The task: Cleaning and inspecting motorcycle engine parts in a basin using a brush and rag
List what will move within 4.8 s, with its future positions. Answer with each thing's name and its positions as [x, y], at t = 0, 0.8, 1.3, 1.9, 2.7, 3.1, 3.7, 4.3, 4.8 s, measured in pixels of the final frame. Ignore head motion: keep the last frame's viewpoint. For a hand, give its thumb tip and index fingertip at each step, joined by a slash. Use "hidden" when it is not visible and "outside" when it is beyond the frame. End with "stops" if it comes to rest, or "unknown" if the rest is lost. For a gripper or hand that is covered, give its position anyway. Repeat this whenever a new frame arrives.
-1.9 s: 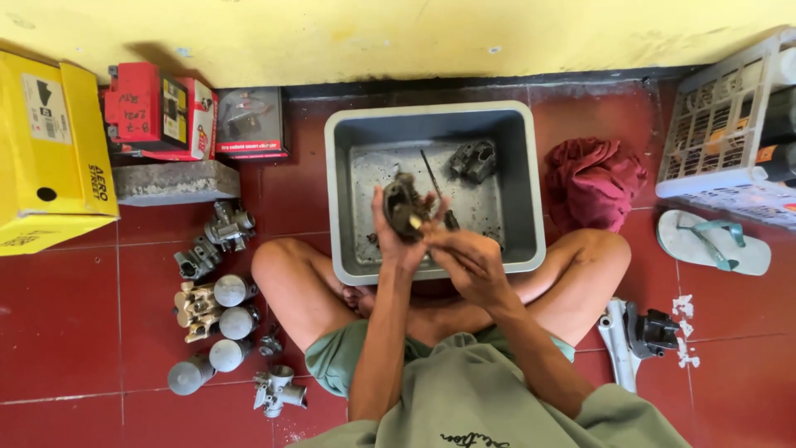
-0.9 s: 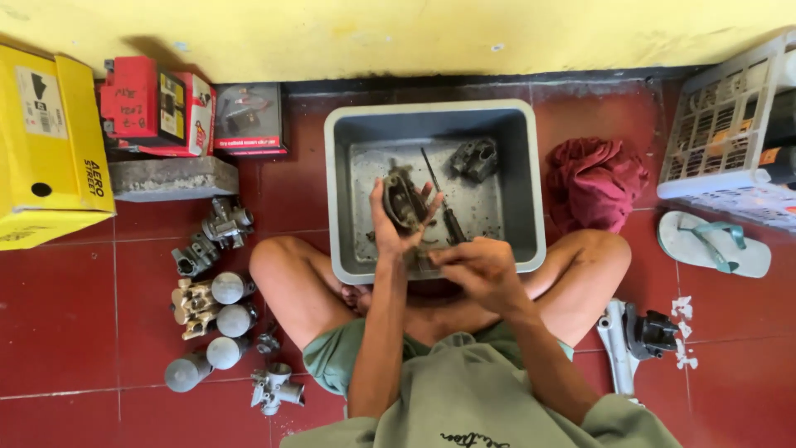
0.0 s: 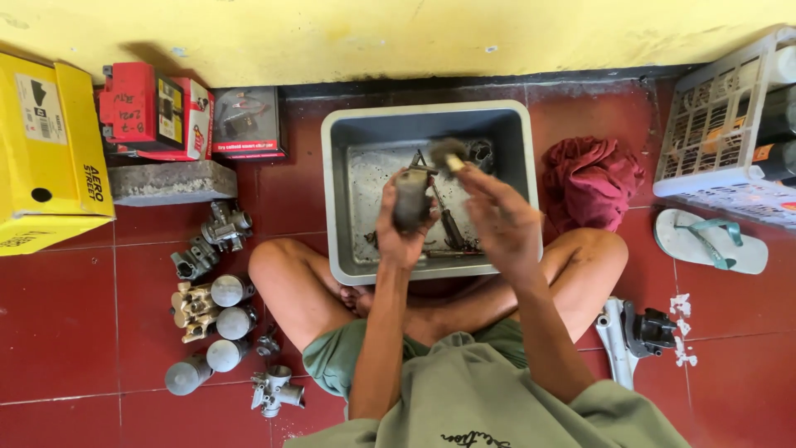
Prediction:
grimy rounded metal engine part: [412, 199] [406, 193] [398, 189] [402, 190] [398, 185] [415, 190] [428, 192] [427, 195] [434, 195]
paintbrush with reddish-brown handle: [470, 178] [455, 214] [447, 233] [459, 198] [471, 193] [453, 192] [508, 147] [488, 154] [490, 145]
left hand: [388, 185]/[403, 169] [385, 189]/[381, 164] [392, 187]/[380, 178] [390, 186]/[400, 172] [395, 182]/[382, 178] [388, 185]/[414, 170] [412, 189]/[423, 177] [410, 200]/[425, 184] [431, 194]/[438, 190]
right hand: [465, 198]/[463, 173] [462, 222]/[457, 213] [438, 252]/[433, 242] [455, 222]/[450, 213] [464, 216]/[460, 208] [447, 196]/[445, 196] [502, 164]/[514, 156] [494, 164]/[494, 164] [491, 165]/[486, 156]

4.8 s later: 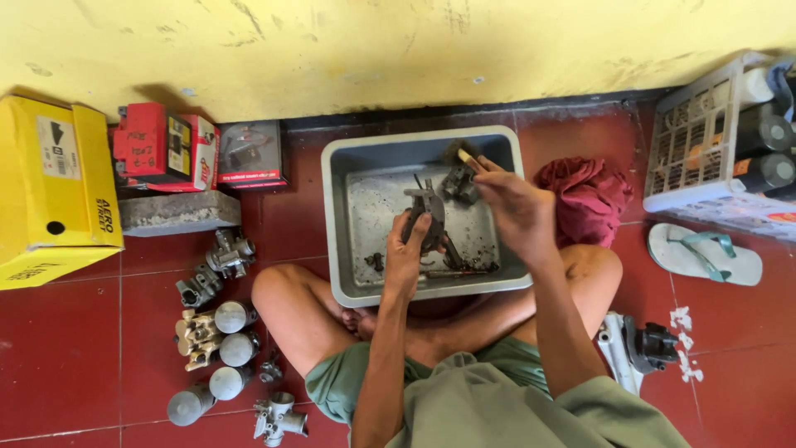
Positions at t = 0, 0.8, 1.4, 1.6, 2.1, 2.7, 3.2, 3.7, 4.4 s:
grimy rounded metal engine part: [428, 217] [427, 223] [412, 229] [414, 227] [412, 230] [413, 229] [412, 233] [399, 236] [413, 233]
paintbrush with reddish-brown handle: [478, 168] [486, 178] [503, 175] [462, 207] [466, 213] [460, 209] [465, 197] [451, 227] [455, 256]
left hand: [424, 215]/[432, 212] [419, 221]/[425, 215] [397, 225]/[408, 210] [401, 226]/[409, 208] [408, 227]/[415, 212] [402, 227]/[412, 208] [394, 225]/[410, 208] [371, 218]/[397, 210] [390, 220]/[402, 194]
right hand: [479, 187]/[473, 178] [491, 187]/[494, 186] [512, 184]/[514, 179] [474, 211]/[471, 203] [480, 212]/[476, 208] [473, 212]/[466, 206] [475, 204]/[468, 193] [467, 230]/[460, 223] [464, 259]/[457, 247]

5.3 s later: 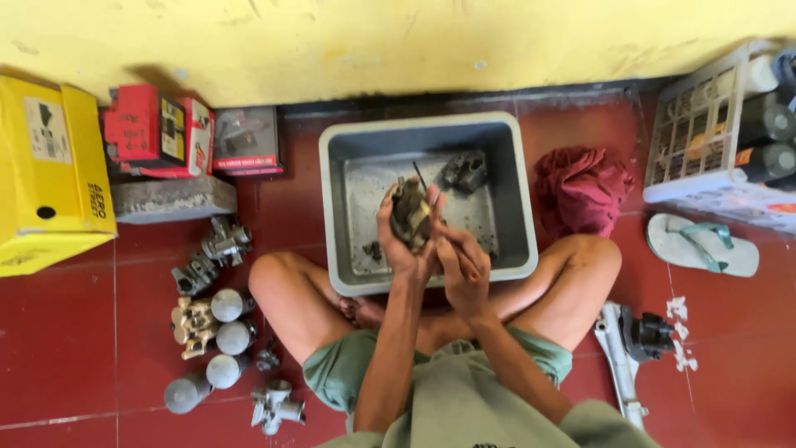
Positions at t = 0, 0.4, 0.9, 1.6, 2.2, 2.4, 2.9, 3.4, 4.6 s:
grimy rounded metal engine part: [409, 213] [407, 217] [413, 217] [417, 215] [411, 208] [418, 214] [425, 211] [425, 220] [415, 209]
paintbrush with reddish-brown handle: [438, 228] [439, 232] [474, 205] [450, 191] [421, 266] [450, 202] [449, 191] [450, 206] [453, 233]
left hand: [386, 201]/[394, 188] [386, 195]/[390, 186] [382, 193]/[405, 185] [392, 199]/[413, 188] [384, 199]/[396, 180] [397, 208]/[405, 177] [403, 207]/[408, 178] [372, 205]/[411, 179] [402, 200]/[401, 178]
right hand: [445, 240]/[438, 229] [449, 235]/[440, 229] [487, 212]/[479, 202] [446, 204]/[442, 195] [438, 335]/[408, 282] [451, 221]/[442, 211] [446, 211]/[440, 196] [448, 248]/[443, 221] [485, 298]/[448, 246]

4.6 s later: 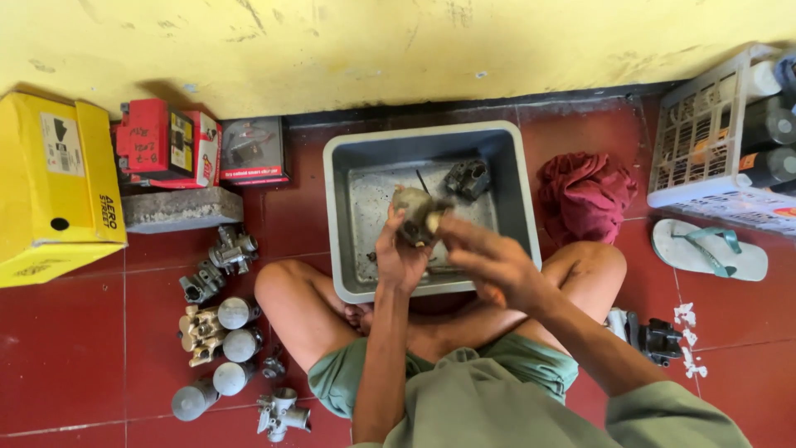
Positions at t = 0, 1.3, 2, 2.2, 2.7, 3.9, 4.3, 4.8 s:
grimy rounded metal engine part: [414, 217] [393, 215] [407, 227] [418, 229] [421, 240] [426, 241] stops
paintbrush with reddish-brown handle: [450, 239] [452, 246] [449, 244] [446, 235] [445, 239] [468, 218] [462, 214] [454, 232]
left hand: [400, 207]/[400, 185] [365, 211]/[403, 182] [377, 218]/[417, 187] [388, 222]/[430, 191] [393, 232]/[442, 205] [425, 236]/[429, 205] [437, 232]/[425, 197] [440, 244]/[427, 206]
right hand: [482, 303]/[445, 252] [459, 273]/[461, 262] [456, 269]/[452, 258] [449, 268]/[441, 255] [449, 267]/[443, 255] [467, 232]/[465, 226] [458, 229]/[455, 221] [452, 237]/[447, 233]

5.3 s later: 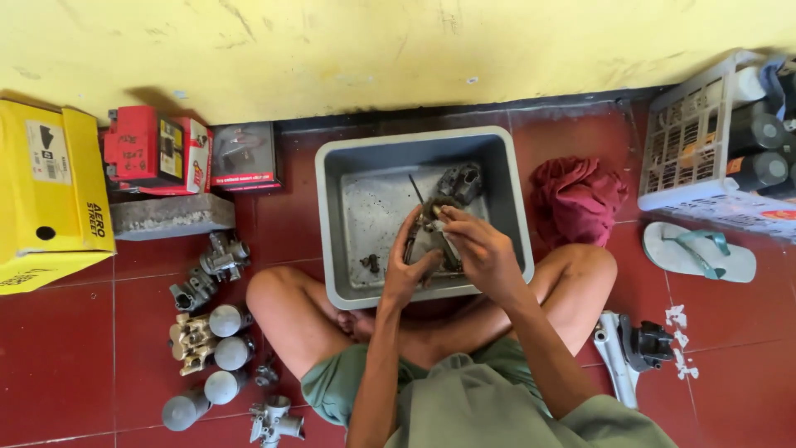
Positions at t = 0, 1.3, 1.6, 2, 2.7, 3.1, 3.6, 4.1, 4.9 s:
grimy rounded metal engine part: [425, 239] [409, 210] [412, 189] [405, 184] [400, 219] [397, 235] [402, 236] [378, 230] [389, 227]
paintbrush with reddish-brown handle: [450, 224] [437, 228] [439, 203] [432, 204] [423, 226] [422, 244] [426, 239] [431, 267] [419, 251]
left hand: [437, 249]/[418, 210] [416, 213]/[407, 188] [420, 195]/[410, 169] [423, 186]/[408, 152] [427, 232]/[386, 189] [426, 245]/[390, 200] [389, 235]/[384, 203] [374, 221]/[356, 202] [421, 243]/[374, 199]
right hand: [450, 233]/[445, 229] [435, 242]/[428, 239] [432, 215]/[427, 211] [430, 218]/[422, 216] [420, 235]/[415, 225] [421, 259]/[414, 253] [429, 281]/[413, 250] [455, 325]/[426, 287] [423, 275]/[416, 268]

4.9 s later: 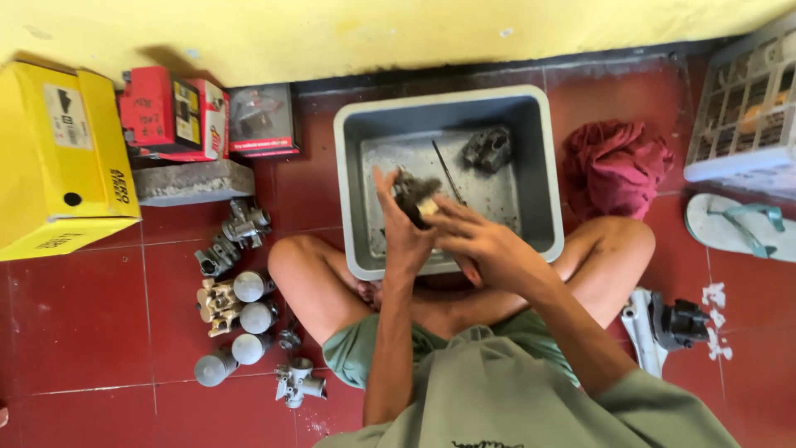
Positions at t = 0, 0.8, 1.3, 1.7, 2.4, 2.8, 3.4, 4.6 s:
grimy rounded metal engine part: [410, 199] [392, 205] [407, 202] [433, 207] [423, 205] [418, 210] [402, 220] [427, 217]
paintbrush with reddish-brown handle: [442, 225] [437, 267] [466, 216] [488, 198] [494, 199] [482, 202] [454, 242] [511, 185]
left hand: [443, 216]/[395, 170] [357, 211]/[370, 166] [382, 203]/[392, 188] [405, 195]/[413, 171] [394, 189]/[414, 171] [396, 202]/[414, 182] [373, 210]/[399, 190] [439, 229]/[426, 195]
right hand: [445, 250]/[438, 243] [446, 292]/[436, 286] [499, 253]/[467, 236] [482, 227]/[478, 222] [493, 224]/[494, 220] [484, 229]/[478, 223] [451, 266]/[449, 262] [451, 201]/[453, 191]

